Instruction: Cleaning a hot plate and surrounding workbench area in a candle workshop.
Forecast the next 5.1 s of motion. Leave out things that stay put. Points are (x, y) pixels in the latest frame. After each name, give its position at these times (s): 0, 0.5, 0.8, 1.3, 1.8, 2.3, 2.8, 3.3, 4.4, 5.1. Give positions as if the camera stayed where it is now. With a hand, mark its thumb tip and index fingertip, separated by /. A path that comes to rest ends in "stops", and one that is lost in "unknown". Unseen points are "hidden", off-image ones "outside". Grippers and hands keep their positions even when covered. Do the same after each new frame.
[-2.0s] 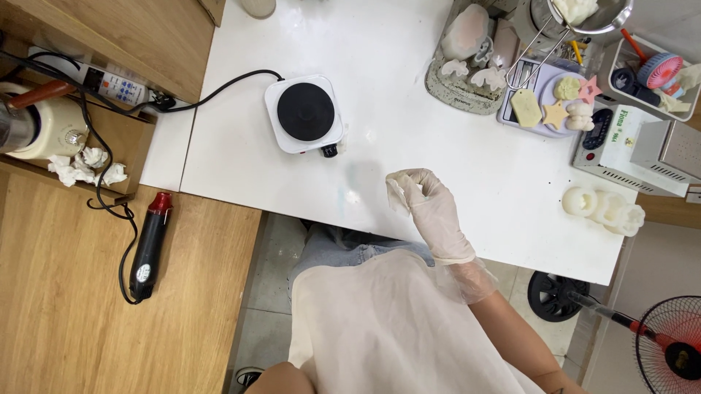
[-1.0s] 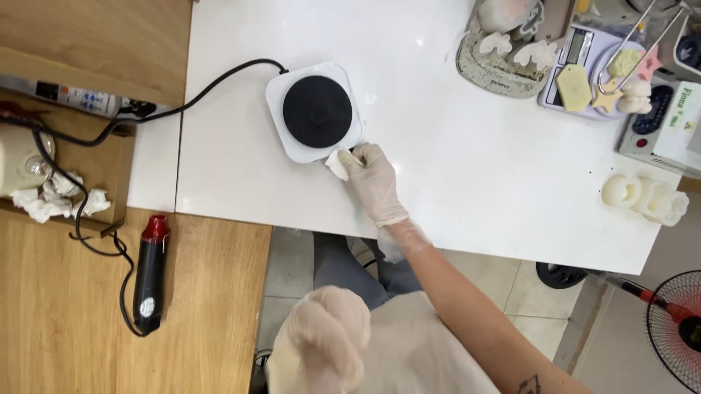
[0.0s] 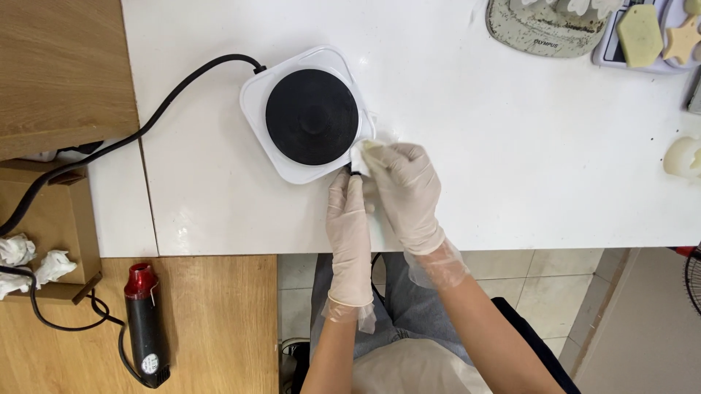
white electric hot plate: (309, 116) (310, 116) (315, 111) (322, 116) (317, 110) (316, 111) (320, 106) (322, 100) (294, 109) (290, 104)
crumpled white wiping tissue: (360, 158) (376, 184) (384, 164) (379, 171) (358, 175) (374, 176) (364, 157) (362, 146) (354, 176) (370, 153)
left hand: (355, 179)/(356, 165) (345, 177)/(365, 173) (342, 178)/(364, 164) (336, 172)/(361, 163) (335, 170)/(354, 157) (337, 168)/(360, 156) (337, 163)/(362, 152) (337, 161)/(357, 150) (325, 165)/(346, 153) (356, 159)/(351, 150)
right hand: (368, 159)/(375, 149) (382, 197)/(376, 182) (374, 173)/(372, 158) (372, 186)/(373, 182) (359, 181)/(355, 178) (373, 189)/(368, 184) (366, 167)/(363, 162) (365, 162)/(361, 157) (367, 158)/(357, 148) (369, 163)/(374, 148)

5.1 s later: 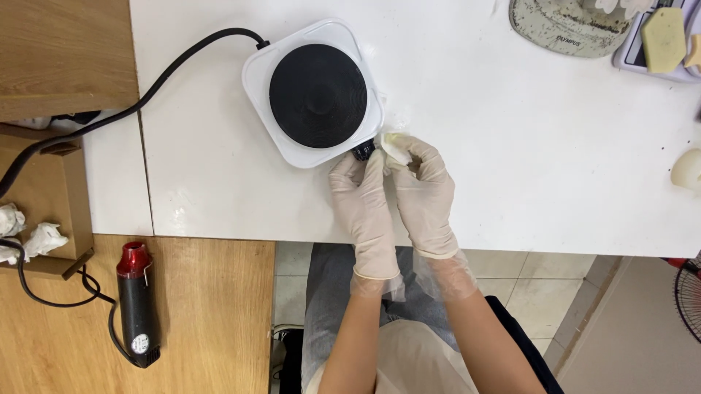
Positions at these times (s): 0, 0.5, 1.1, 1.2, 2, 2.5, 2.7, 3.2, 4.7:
crumpled white wiping tissue: (393, 149) (389, 147) (379, 143) (389, 138) (381, 146) stops
left hand: (377, 155)/(372, 146) (354, 157)/(360, 146) (360, 157)/(361, 147) (359, 156)/(362, 145) (358, 158)/(360, 149) (357, 155)/(359, 146) stops
right hand: (392, 160)/(397, 144) (383, 157)/(386, 146) (376, 156)/(378, 148) (384, 148)/(386, 140) (379, 150)/(383, 150) (379, 147)/(386, 151) (375, 151)/(380, 154) (383, 141)/(385, 150) (379, 139)/(384, 153)

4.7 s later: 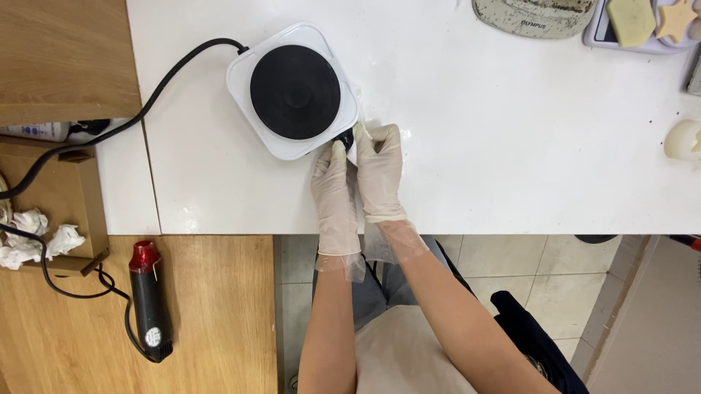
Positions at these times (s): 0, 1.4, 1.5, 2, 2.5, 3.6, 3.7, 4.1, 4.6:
white electric hot plate: (294, 92) (295, 95) (294, 94) (288, 94) (252, 127) stops
crumpled white wiping tissue: (357, 142) (355, 146) (356, 145) (356, 145) (348, 158) stops
black and red heat gun: (150, 300) (150, 300) (150, 300) (150, 300) (150, 300) outside outside outside (317, 381)
left hand: (337, 146)/(342, 142) (333, 151)/(337, 143) (333, 151)/(336, 143) (330, 150)/(334, 140) (177, 329)/(189, 302) outside outside outside outside
right hand: (355, 131)/(362, 144) (348, 144)/(359, 149) (350, 143)/(361, 149) (361, 132)/(364, 138) (360, 171)/(382, 134) outside outside outside (297, 381)/outside

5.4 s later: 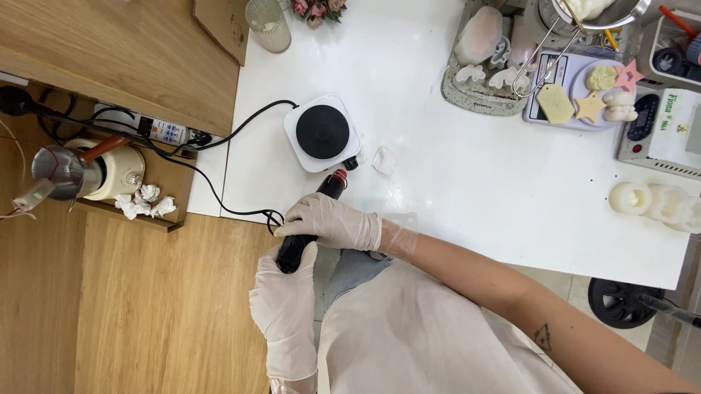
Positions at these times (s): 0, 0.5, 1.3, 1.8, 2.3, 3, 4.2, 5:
black and red heat gun: (311, 220) (311, 220) (310, 220) (311, 219) (313, 219) (316, 215) (319, 207) (321, 208)
left hand: (314, 247)/(288, 253) (313, 246)/(289, 252) (313, 246)/(289, 252) (313, 243)/(288, 250) (315, 242)/(290, 248) (316, 239)/(291, 243) (319, 230)/(294, 235) (321, 228)/(296, 236)
right hand: (301, 236)/(279, 233) (302, 236)/(279, 233) (299, 237)/(280, 233) (300, 235)/(280, 232) (301, 235)/(282, 230) (304, 231)/(285, 227) (307, 225)/(288, 219) (310, 224)/(292, 217)

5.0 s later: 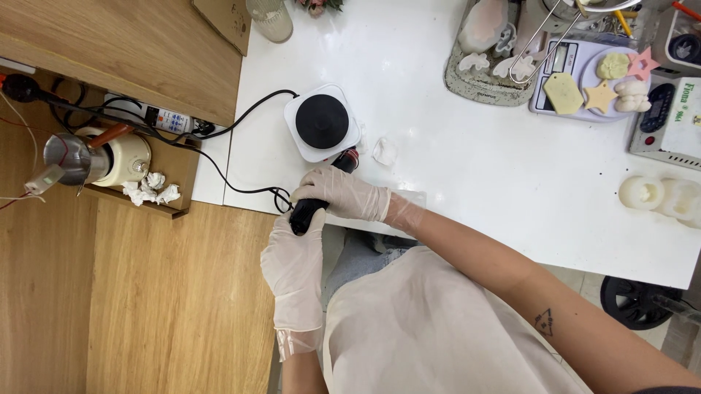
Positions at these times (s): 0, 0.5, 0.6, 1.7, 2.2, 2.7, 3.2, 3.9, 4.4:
black and red heat gun: (323, 192) (324, 190) (324, 191) (341, 224) (337, 217) stops
left hand: (321, 212)/(297, 219) (323, 202)/(298, 202) (323, 202)/(297, 203) (353, 260)/(325, 267) (361, 259)/(334, 272) stops
right hand: (313, 207)/(294, 200) (312, 201)/(297, 189) (309, 205)/(295, 192) (349, 229)/(319, 235) (345, 226)/(322, 237) (346, 225)/(326, 234) (346, 226)/(326, 234) (347, 225)/(326, 231) (348, 221)/(330, 227)

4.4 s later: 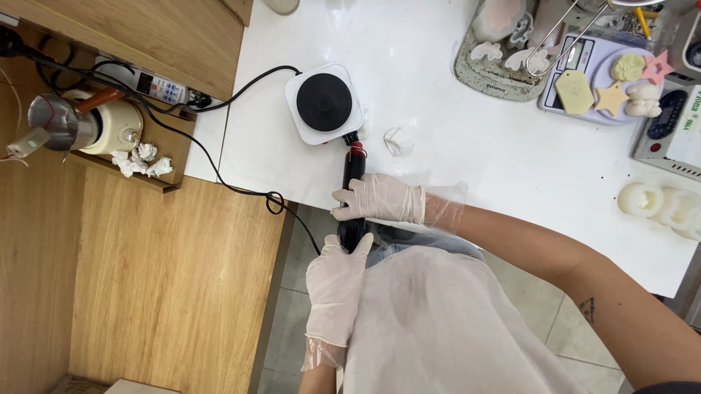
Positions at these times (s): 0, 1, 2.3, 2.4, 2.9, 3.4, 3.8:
white electric hot plate: (324, 104) (324, 104) (324, 104) (324, 104) (324, 104) (335, 88) (340, 85)
crumpled white wiping tissue: (399, 141) (399, 141) (379, 124) (382, 123) (368, 112) (355, 110) (365, 110)
black and red heat gun: (353, 198) (352, 198) (207, 159) (210, 152) (217, 139) (208, 137) (208, 137)
left hand: (370, 239)/(342, 253) (367, 236)/(341, 250) (218, 195)/(221, 200) (219, 187)/(223, 192) (238, 178)/(224, 188) (282, 99)/(294, 94) (301, 96)/(306, 94)
right hand: (358, 206)/(339, 210) (357, 207)/(338, 210) (375, 130)/(385, 114) (377, 127)/(384, 113) (361, 113)/(369, 103) (347, 112)/(359, 103) (355, 114)/(363, 108)

